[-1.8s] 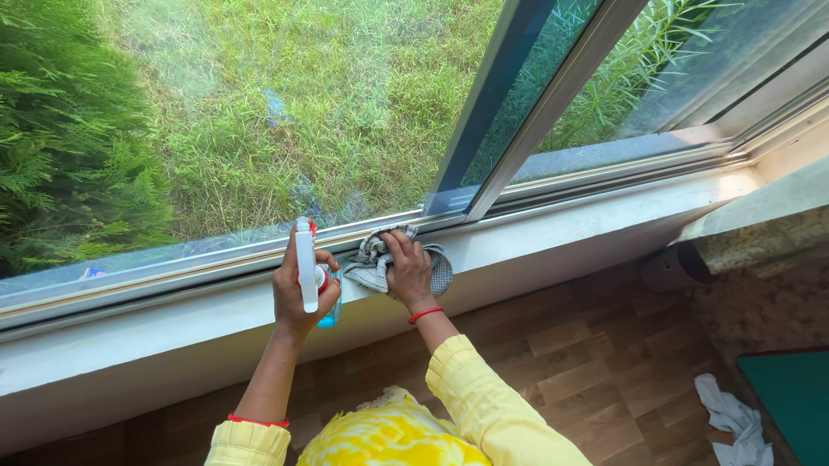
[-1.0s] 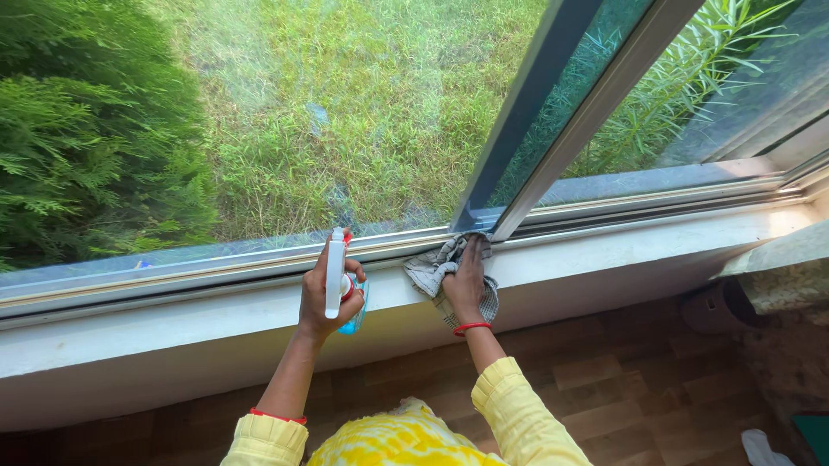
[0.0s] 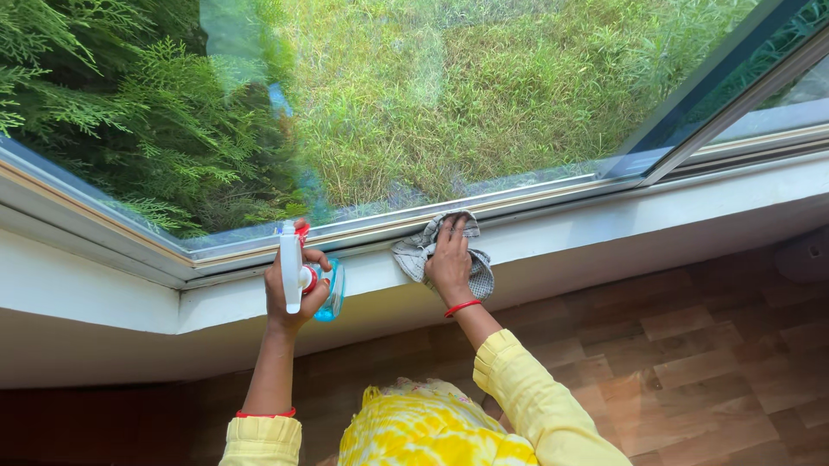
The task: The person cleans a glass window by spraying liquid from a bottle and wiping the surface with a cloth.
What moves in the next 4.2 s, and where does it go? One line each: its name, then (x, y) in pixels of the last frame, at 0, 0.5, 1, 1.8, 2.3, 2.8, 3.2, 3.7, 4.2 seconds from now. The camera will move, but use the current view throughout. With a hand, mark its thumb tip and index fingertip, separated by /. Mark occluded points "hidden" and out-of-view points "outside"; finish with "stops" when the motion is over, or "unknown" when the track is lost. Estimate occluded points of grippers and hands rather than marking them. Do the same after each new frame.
spray bottle with blue liquid and white-red trigger: (307, 278) (254, 301) (237, 318) (177, 328) (142, 347) (137, 341) (221, 319) (320, 288) (397, 261)
grey checkered cloth: (443, 255) (382, 253) (383, 260) (309, 278) (284, 275) (352, 271) (341, 275) (415, 262) (499, 242)
left hand: (323, 279)/(303, 222) (271, 297)/(235, 248) (255, 307)/(206, 264) (197, 329)/(158, 276) (165, 348)/(129, 290) (163, 335)/(116, 282) (246, 321)/(215, 259) (339, 288)/(310, 233) (410, 261)/(389, 208)
right hand: (438, 257)/(452, 218) (388, 248)/(372, 227) (374, 262)/(346, 239) (288, 279)/(267, 264) (266, 288)/(232, 274) (352, 269)/(342, 239) (343, 277)/(306, 259) (414, 266)/(387, 250) (491, 244)/(473, 233)

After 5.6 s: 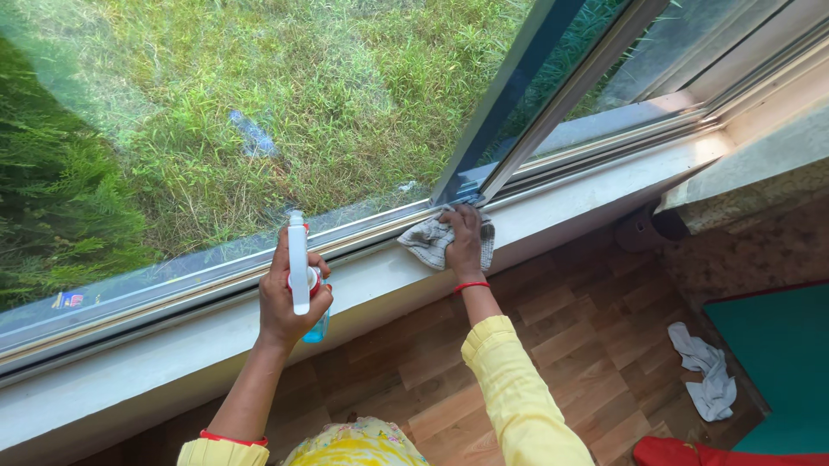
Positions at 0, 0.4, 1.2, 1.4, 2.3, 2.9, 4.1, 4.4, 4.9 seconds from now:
spray bottle with blue liquid and white-red trigger: (308, 280) (323, 292) (82, 376) (20, 389) outside outside (190, 340) (223, 312) (264, 288)
grey checkered cloth: (448, 238) (418, 257) (269, 215) (241, 238) outside (82, 243) (283, 240) (332, 156) (350, 210)
left hand: (327, 286)/(294, 223) (339, 293)/(306, 232) (107, 367)/(45, 312) (52, 380)/outside outside outside (211, 335)/(161, 278) (243, 311)/(197, 252) (283, 290)/(237, 231)
right hand: (455, 235)/(445, 219) (420, 246)/(413, 231) (240, 236)/(214, 210) (212, 254)/(159, 259) outside (50, 253)/outside (262, 254)/(232, 247) (304, 166)/(304, 136) (346, 220)/(315, 211)

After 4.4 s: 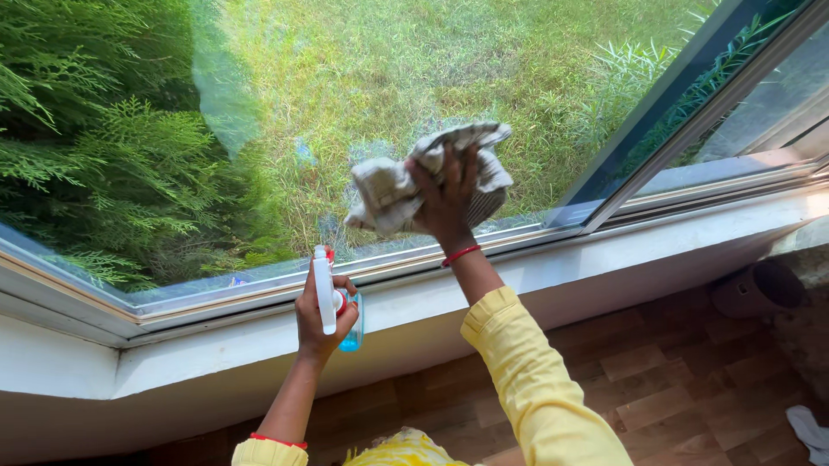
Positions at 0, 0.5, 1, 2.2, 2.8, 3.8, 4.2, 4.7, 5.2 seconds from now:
spray bottle with blue liquid and white-red trigger: (337, 302) (367, 286) (367, 284) (369, 284) (359, 284) (446, 275) (473, 271) stops
grey checkered cloth: (430, 181) (433, 232) (439, 220) (453, 195) (442, 196) (494, 199) (498, 210) (554, 159) (502, 235)
left hand: (350, 304)/(324, 250) (381, 290)/(353, 237) (380, 287)/(350, 237) (391, 284)/(357, 234) (375, 285)/(342, 238) (458, 274)/(438, 229) (483, 270)/(459, 226) (488, 266)/(465, 221) (484, 269)/(466, 221)
right hand: (406, 189)/(411, 164) (428, 242)/(405, 230) (426, 234)/(417, 210) (429, 200)/(443, 173) (431, 210)/(436, 171) (481, 213)/(478, 185) (484, 224)/(483, 200) (525, 165)/(551, 134) (489, 251)/(478, 229)

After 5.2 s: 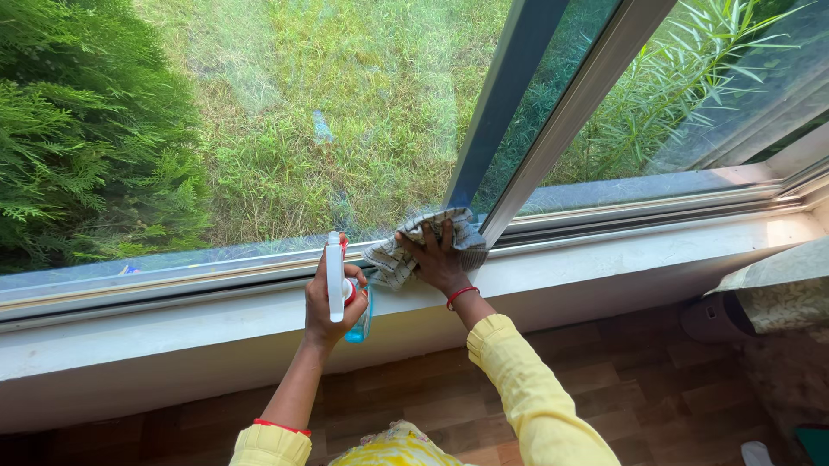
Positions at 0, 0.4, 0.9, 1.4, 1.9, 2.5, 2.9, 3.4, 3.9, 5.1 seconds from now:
spray bottle with blue liquid and white-red trigger: (347, 290) (282, 302) (152, 323) (44, 337) (3, 349) outside outside outside outside (235, 302)
grey checkered cloth: (427, 246) (385, 198) (293, 197) (238, 252) (151, 230) (104, 214) (126, 260) (31, 265) (94, 241) (332, 238)
left hand: (359, 292)/(340, 235) (299, 304)/(276, 246) (176, 327)/(152, 260) (71, 336)/(43, 270) (34, 345)/outside (7, 352)/outside outside outside outside (255, 305)/(230, 243)
right hand: (414, 262)/(399, 237) (374, 199)/(366, 173) (273, 203)/(242, 184) (224, 268)/(188, 243) (121, 236)/(82, 211) (84, 226)/(29, 199) (107, 273)/(69, 241) (8, 276)/outside (63, 253)/(36, 226) (319, 246)/(302, 230)

